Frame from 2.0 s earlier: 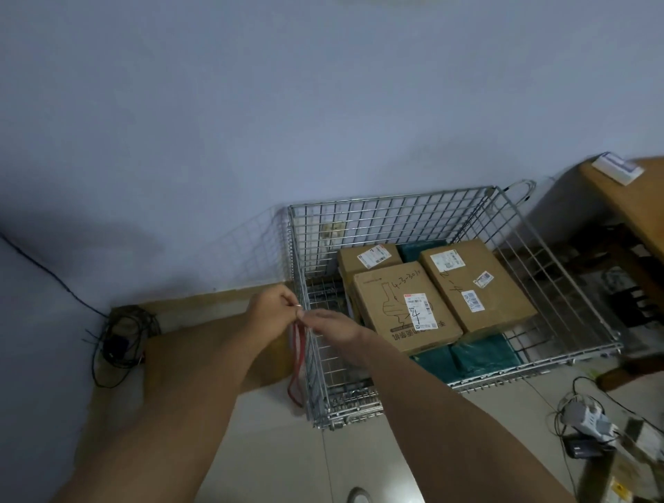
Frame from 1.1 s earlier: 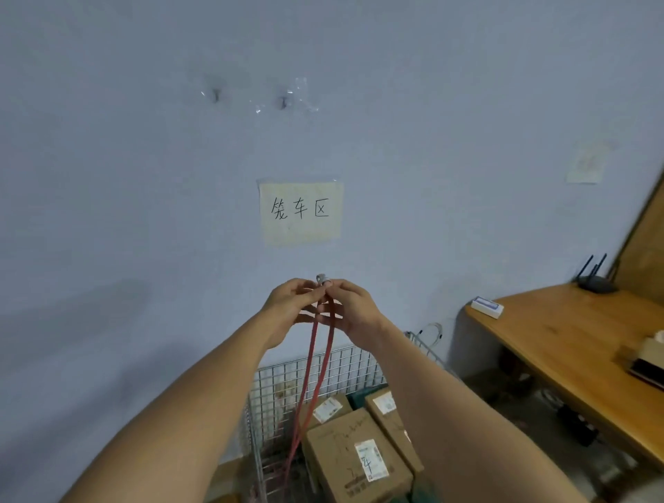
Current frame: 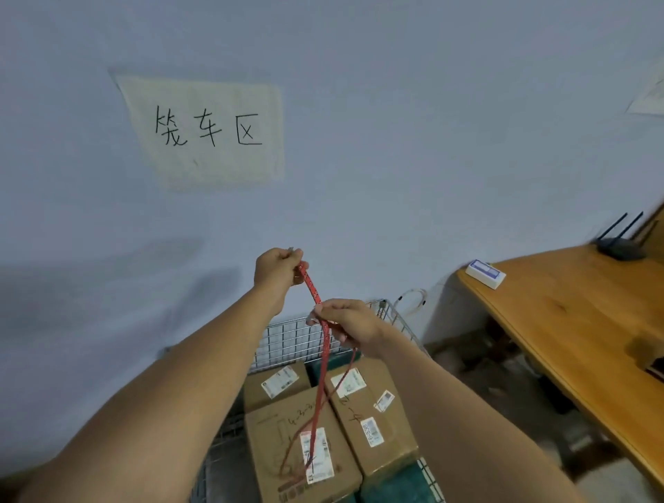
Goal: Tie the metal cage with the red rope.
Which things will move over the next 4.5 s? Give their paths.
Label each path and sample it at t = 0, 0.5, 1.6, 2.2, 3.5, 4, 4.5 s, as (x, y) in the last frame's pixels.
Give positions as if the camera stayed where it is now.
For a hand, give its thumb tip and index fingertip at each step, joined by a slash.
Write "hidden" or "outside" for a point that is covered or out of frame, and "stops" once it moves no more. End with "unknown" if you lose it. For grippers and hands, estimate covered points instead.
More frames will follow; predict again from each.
red rope with metal hooks: (319, 399) (307, 388) (292, 425) (295, 433) (294, 409) (284, 448) (291, 452)
left hand: (297, 254)/(300, 260) (293, 334)/(295, 333) (275, 378)/(279, 374) (274, 391)/(278, 391) (323, 442)/(324, 443) outside outside
right hand: (318, 308)/(313, 320) (294, 342)/(293, 354) (282, 379)/(282, 384) (288, 382)/(291, 385) (325, 439)/(323, 435) outside outside

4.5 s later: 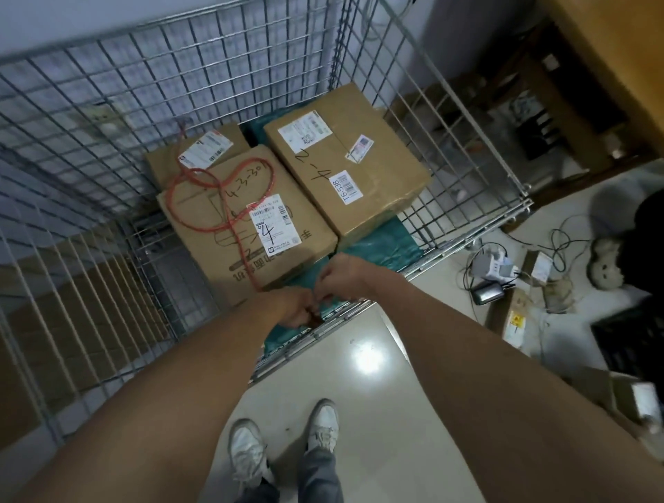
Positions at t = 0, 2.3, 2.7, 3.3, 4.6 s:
red rope with metal hooks: (228, 223) hidden (266, 232) (261, 231) (408, 380)
right hand: (317, 298)/(326, 302) (320, 352)/(325, 353) (325, 351)/(327, 345) (350, 367)/(359, 387) (574, 451)/(572, 424)

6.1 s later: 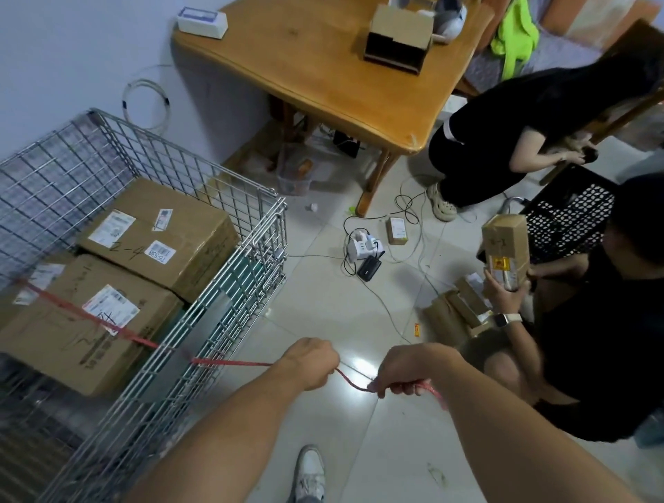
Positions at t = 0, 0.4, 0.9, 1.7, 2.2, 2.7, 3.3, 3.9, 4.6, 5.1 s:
red rope with metal hooks: (213, 362) (219, 357) (227, 351) (185, 370) (178, 386) (183, 372) (192, 378) (194, 386) (207, 380) (204, 380)
left hand: (322, 361)/(328, 361) (325, 367)/(332, 367) (327, 346)/(322, 344) (312, 358)/(302, 354) (310, 365)/(301, 365) (264, 316)/(273, 317) (265, 309)/(267, 307) (248, 323)/(255, 324) (253, 250)/(251, 257) unknown
right hand: (371, 391)/(387, 398) (405, 383)/(420, 378) (397, 316)/(398, 315) (357, 255)/(354, 262) (296, 306)/(287, 304) (276, 307)/(268, 315) (271, 319)/(270, 323) (254, 306)/(251, 306) (255, 312)/(247, 311) (248, 309)/(246, 309)

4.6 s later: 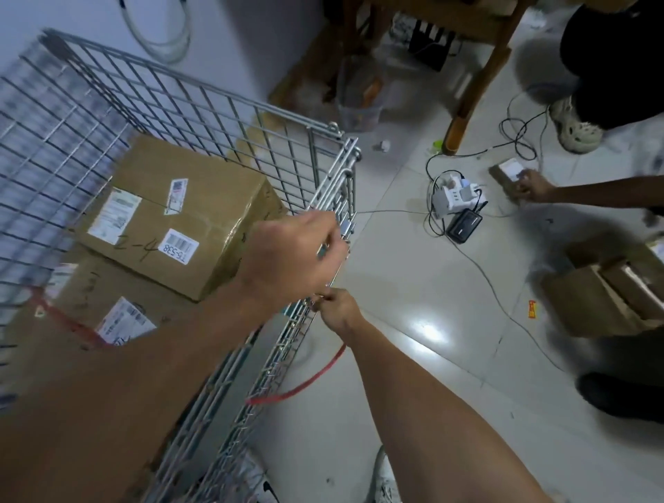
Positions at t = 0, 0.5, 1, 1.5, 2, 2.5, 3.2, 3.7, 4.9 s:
red rope with metal hooks: (265, 400) (260, 398) (261, 397) (241, 398) (213, 375) (134, 212) (152, 195) (178, 194) (189, 183)
right hand: (322, 303)/(311, 301) (313, 298)/(309, 296) (307, 292)/(309, 292) (317, 240)/(322, 226) (143, 169)/(162, 187) (28, 114)/(36, 133) (66, 161)/(75, 180) (94, 143)/(107, 155) (119, 139)/(128, 141)

